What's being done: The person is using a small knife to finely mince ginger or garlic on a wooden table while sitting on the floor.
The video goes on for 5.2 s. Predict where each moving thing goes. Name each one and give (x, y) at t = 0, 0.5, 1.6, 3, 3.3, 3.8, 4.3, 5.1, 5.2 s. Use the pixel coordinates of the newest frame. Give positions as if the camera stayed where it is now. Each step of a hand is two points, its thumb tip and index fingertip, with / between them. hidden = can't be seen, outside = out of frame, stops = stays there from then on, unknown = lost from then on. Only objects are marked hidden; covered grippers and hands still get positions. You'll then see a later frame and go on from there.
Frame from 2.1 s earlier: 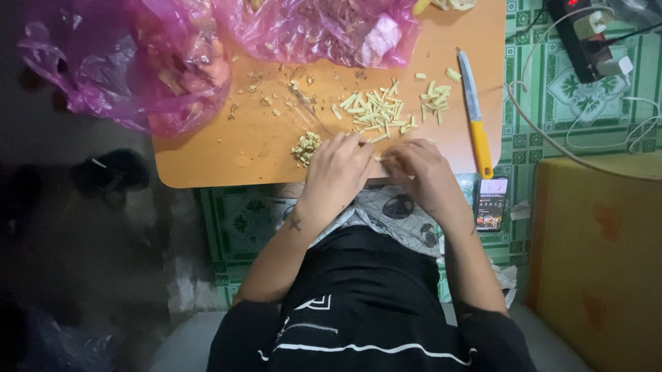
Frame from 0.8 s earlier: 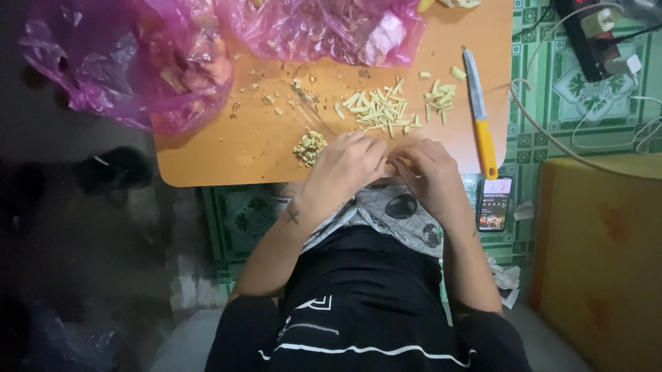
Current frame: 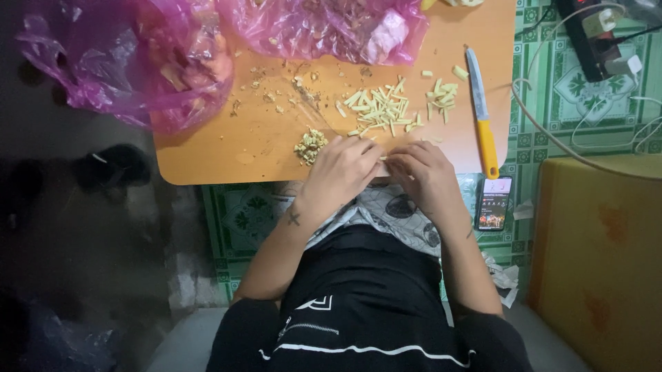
right hand: (392, 168)/(388, 160) (393, 172)/(391, 157) (448, 105)/(446, 95) (396, 165)/(395, 160) (397, 167)/(396, 161) (395, 164)/(394, 160) (396, 168)/(397, 158) (396, 162)/(391, 158) (397, 161)/(391, 158)

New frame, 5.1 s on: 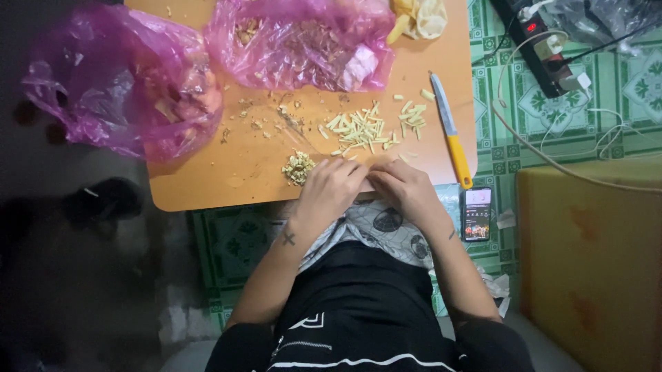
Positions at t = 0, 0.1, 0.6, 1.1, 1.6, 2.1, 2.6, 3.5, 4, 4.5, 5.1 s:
yellow-handled knife: (451, 131) (451, 131) (451, 131) (451, 131) (451, 131) (451, 131) (451, 131) (449, 133) (458, 172) (380, 197) (376, 191)
right hand: (375, 180)/(370, 176) (375, 179)/(370, 177) (375, 181)/(371, 177) (371, 179)/(370, 177) (373, 180)/(374, 176) (373, 179)/(374, 174) (373, 179)/(371, 177) (446, 157)/(457, 138) (450, 199)/(459, 161) (387, 243)/(384, 198) (381, 237)/(380, 191)

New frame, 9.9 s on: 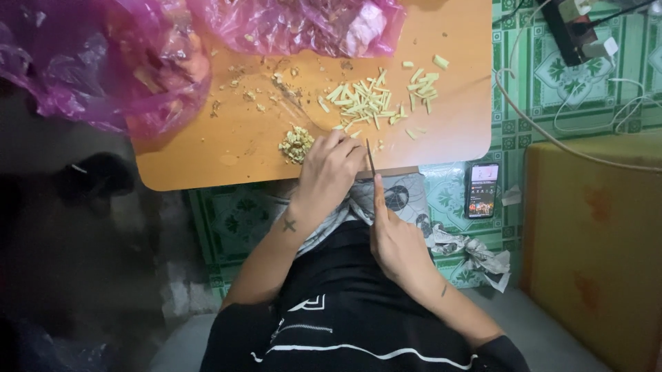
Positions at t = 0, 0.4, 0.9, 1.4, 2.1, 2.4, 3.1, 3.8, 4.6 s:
left hand: (363, 149)/(364, 157) (360, 150)/(364, 156) (362, 149)/(365, 152) (359, 143)/(361, 149) (366, 145)/(360, 151) (362, 145)/(360, 150) (361, 140)/(357, 151) (363, 148)/(362, 150) (354, 138)/(351, 146)
right hand: (381, 226)/(380, 177) (382, 229)/(380, 178) (376, 213)/(375, 164) (379, 223)/(379, 172) (378, 223)/(376, 172) (381, 222)/(376, 171) (381, 223)/(381, 173) (378, 218)/(375, 169) (377, 228)/(376, 176)

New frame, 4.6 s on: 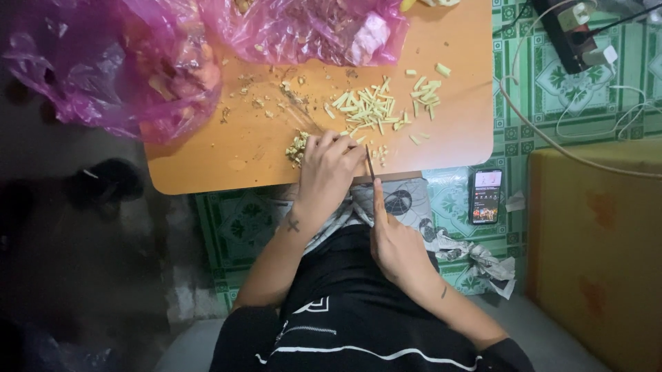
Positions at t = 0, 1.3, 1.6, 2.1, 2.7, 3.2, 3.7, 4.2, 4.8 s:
yellow-handled knife: (374, 181) (389, 180) (420, 187) (401, 181) (362, 176) (408, 173) (474, 128) (474, 93) (481, 104)
small batch of minced ginger: (380, 155) (380, 155) (380, 155) (380, 155) (343, 154) (339, 156) hidden hidden (316, 153)
left hand: (359, 145)/(356, 152) (377, 170)/(392, 157) (360, 163)/(379, 148) (356, 141)/(358, 136) (331, 142)/(330, 136) (355, 161)/(350, 143) (350, 150)/(346, 144) (345, 131)/(344, 131) (382, 127)/(383, 128)
right hand: (381, 233)/(380, 182) (403, 219)/(390, 181) (437, 228)/(419, 190) (408, 220)/(405, 181) (372, 219)/(367, 174) (414, 211)/(415, 165) (465, 167)/(472, 130) (464, 129)/(468, 87) (426, 118)/(430, 103)

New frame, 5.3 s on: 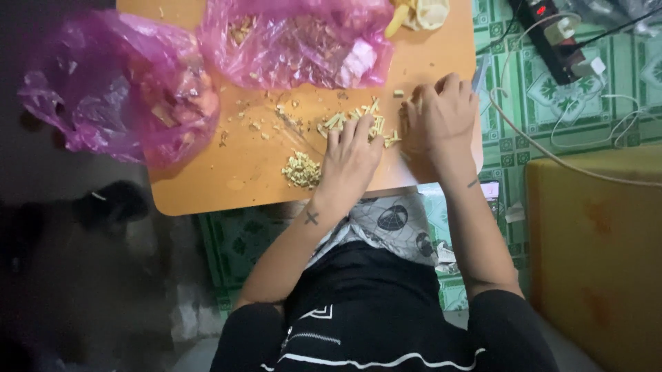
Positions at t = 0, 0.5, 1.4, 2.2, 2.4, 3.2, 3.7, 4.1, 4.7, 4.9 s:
bunch of ginger strips: (372, 135) (373, 146) (374, 165) (378, 174) (377, 175) (374, 172) (375, 173) (379, 172) hidden hidden
left hand: (373, 144)/(372, 146) (381, 152)/(385, 148) (369, 166)/(374, 161) (378, 172)/(377, 164) (377, 174)/(378, 163) (370, 175)/(369, 172) (372, 174)/(370, 175) (372, 173)/(371, 172) (386, 146)/(390, 123) (397, 154)/(396, 150)
right hand: (408, 105)/(418, 97) (411, 110)/(416, 106) (383, 179)/(383, 169) (393, 179)/(388, 167) (387, 182)/(384, 169) (383, 178)/(384, 172) (385, 178)/(386, 172) (425, 135)/(420, 127) (408, 125)/(416, 109) (435, 106)/(436, 101)

